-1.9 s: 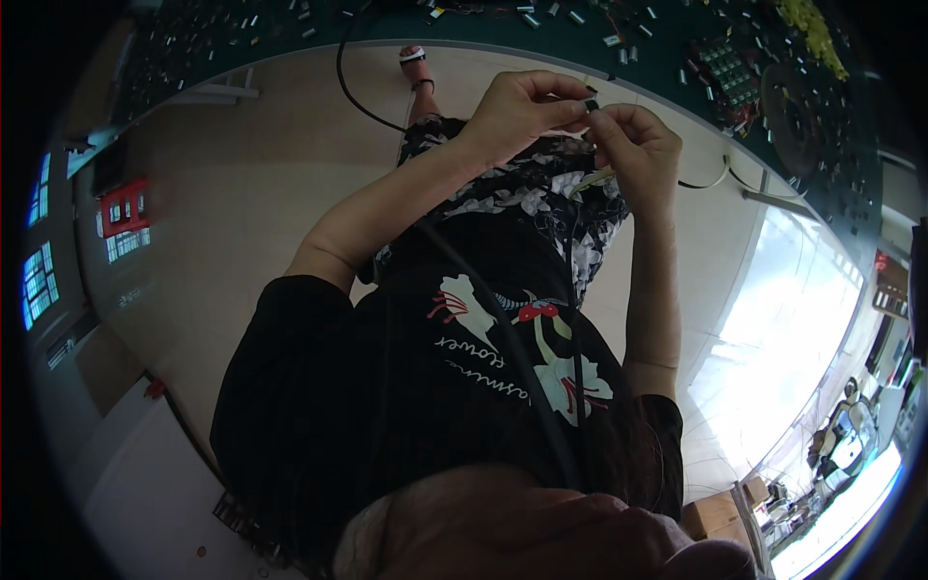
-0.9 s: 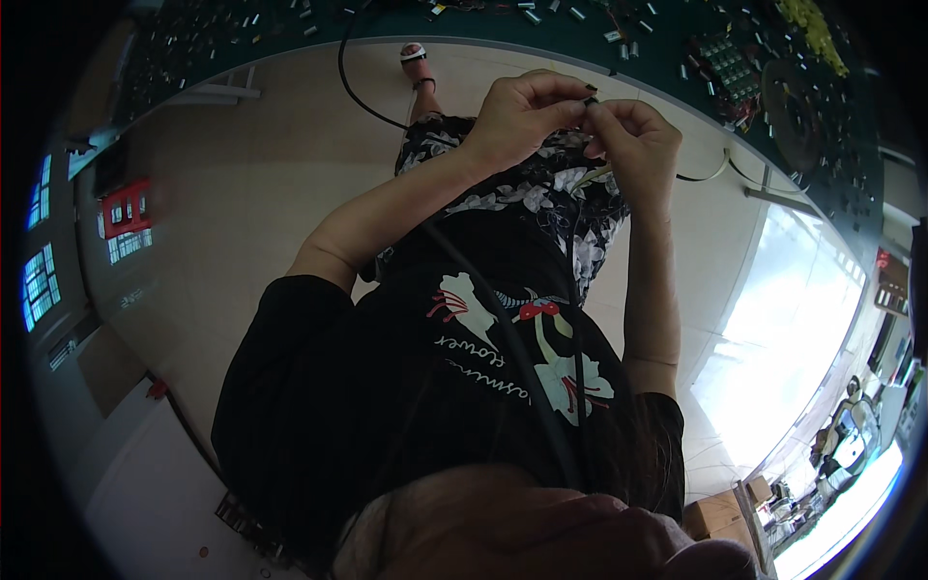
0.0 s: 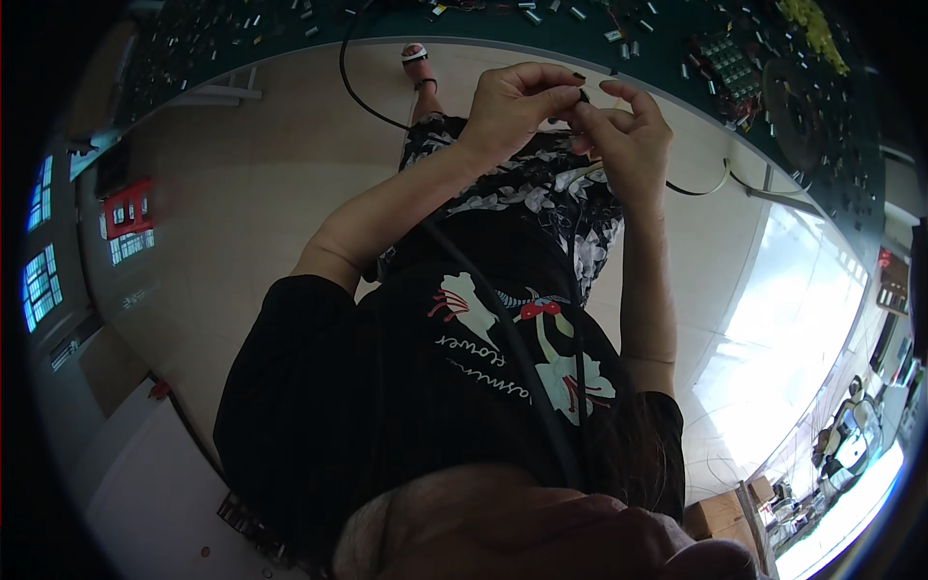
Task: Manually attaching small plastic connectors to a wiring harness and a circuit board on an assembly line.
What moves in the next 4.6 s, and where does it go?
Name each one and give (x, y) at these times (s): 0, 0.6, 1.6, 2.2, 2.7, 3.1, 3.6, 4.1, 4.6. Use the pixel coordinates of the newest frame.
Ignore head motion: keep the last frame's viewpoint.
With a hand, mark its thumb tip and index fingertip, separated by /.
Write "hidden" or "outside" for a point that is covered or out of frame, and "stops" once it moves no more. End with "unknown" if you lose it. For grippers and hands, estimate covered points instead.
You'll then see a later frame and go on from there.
left hand: (574, 95)/(580, 82) (571, 94)/(577, 84) (576, 91)/(588, 90) (577, 99)/(593, 96) (586, 101)/(593, 98) (584, 113)/(590, 97) (583, 110)/(589, 97) (579, 116)/(589, 98) (580, 121)/(584, 109)

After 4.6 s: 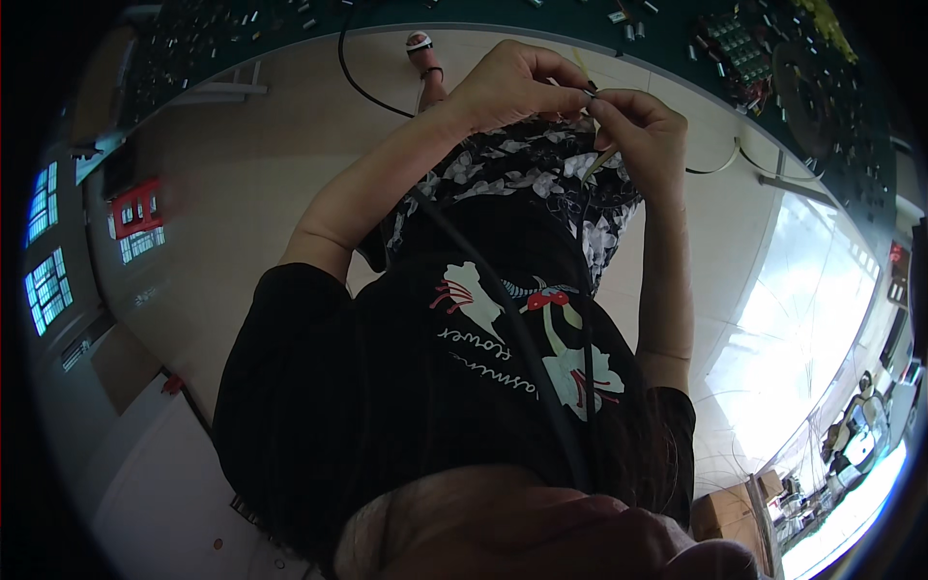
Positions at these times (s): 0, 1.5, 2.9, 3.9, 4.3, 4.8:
small silver battery cell: (592, 90) (581, 115) (586, 123) (589, 126) (595, 116) (621, 92)
black adhesive strip with yellow backing: (599, 161) (593, 161) (662, 161) (670, 152) (676, 149) (681, 150)
left hand: (584, 103)/(588, 90) (580, 128)/(576, 119) (580, 116)/(584, 111) (581, 117)/(587, 103) (586, 125)/(594, 104) (609, 106)/(611, 101)
right hand: (601, 106)/(598, 103) (592, 131)/(595, 132) (576, 135)/(582, 124) (570, 133)/(588, 127) (594, 126)/(612, 121) (631, 125)/(633, 130)

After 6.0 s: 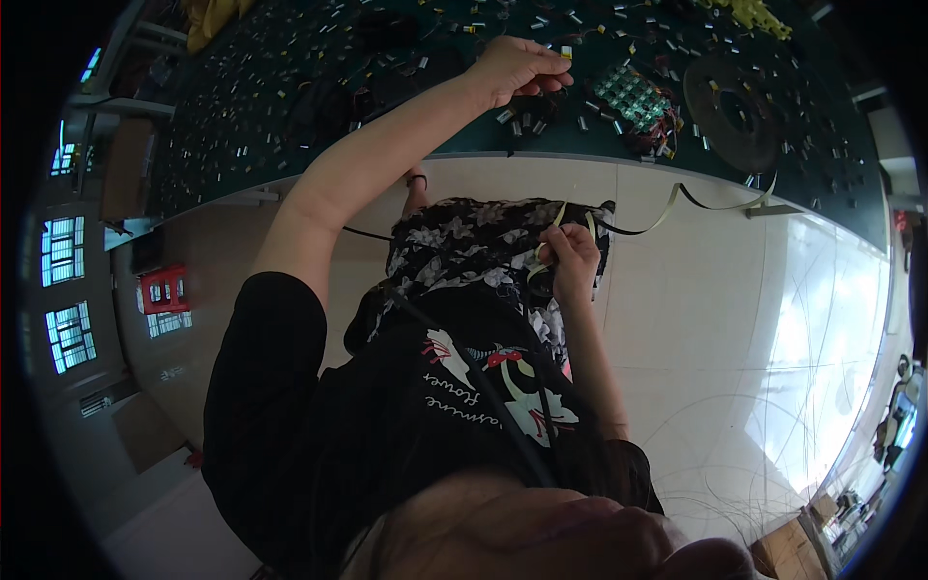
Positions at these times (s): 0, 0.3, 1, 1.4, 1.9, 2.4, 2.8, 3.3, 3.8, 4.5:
black adhesive strip with yellow backing: (589, 226) (591, 229) (592, 226) (614, 245) (614, 192) (617, 190) (618, 192) (618, 195) (615, 190) (625, 196)
green circuit board panel with dangling wired parts: (632, 96) (632, 96) (632, 96) (629, 95) (638, 92) (640, 92) (647, 86) (646, 86) (642, 83) (612, 63)
left hand: (571, 66)/(569, 66) (582, 60)/(579, 59) (570, 56)/(556, 51) (608, 91)/(603, 63) (622, 96)/(618, 65) (631, 86)/(625, 63) (636, 87)/(632, 65) (632, 89)/(628, 67) (632, 92)/(623, 67) (613, 61)/(605, 49)
right hand: (557, 230)/(559, 234) (558, 233)/(562, 238) (580, 233)/(585, 235) (675, 186)/(686, 184) (653, 107)/(674, 99) (657, 107)/(679, 99) (661, 109)/(684, 104) (658, 114)/(681, 107) (653, 111)/(674, 100) (673, 115)/(687, 114)

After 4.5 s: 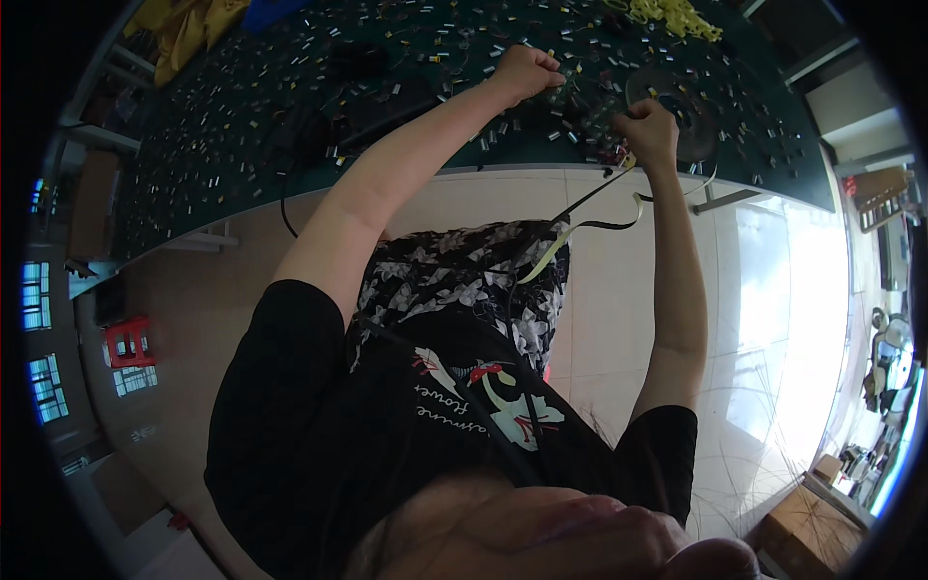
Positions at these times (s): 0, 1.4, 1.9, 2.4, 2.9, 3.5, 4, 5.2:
black adhesive strip with yellow backing: (586, 199) (577, 192) (583, 196) (576, 193) (580, 197) (589, 195) (576, 227) (540, 243)
green circuit board panel with dangling wired parts: (567, 81) (554, 81) (571, 86) (579, 92) (544, 95) (571, 61) (585, 138) (539, 180)
green circuit board panel with dangling wired parts: (603, 116) (597, 107) (629, 103) (613, 107) (629, 98) (617, 103) hidden (593, 109)
left hand: (566, 80)/(558, 70) (558, 77)/(551, 72) (572, 82)/(567, 73) (580, 91)/(577, 80) (552, 78)/(547, 72) (570, 55)/(566, 46) (574, 129)/(581, 114) (518, 180)/(521, 170)
right hand: (622, 121)/(633, 120) (615, 117)/(627, 120) (648, 112)/(663, 121) (636, 116)/(654, 124) (650, 112)/(665, 120) (635, 110)/(643, 117) (624, 129)/(633, 128) (551, 176)/(568, 173)

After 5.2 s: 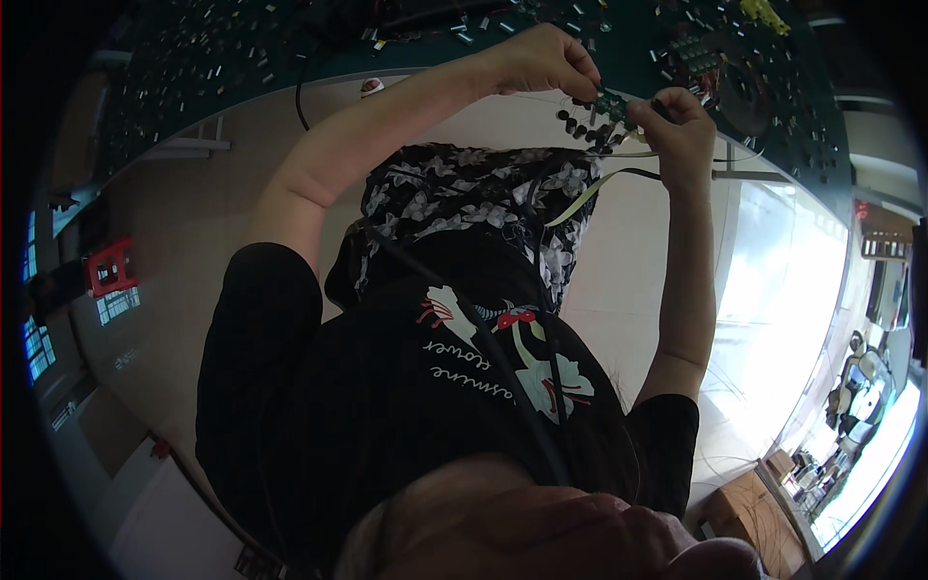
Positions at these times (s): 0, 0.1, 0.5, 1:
left hand: (593, 99)/(596, 90) (589, 98)/(592, 88) (585, 101)/(584, 88) (578, 95)/(577, 80)

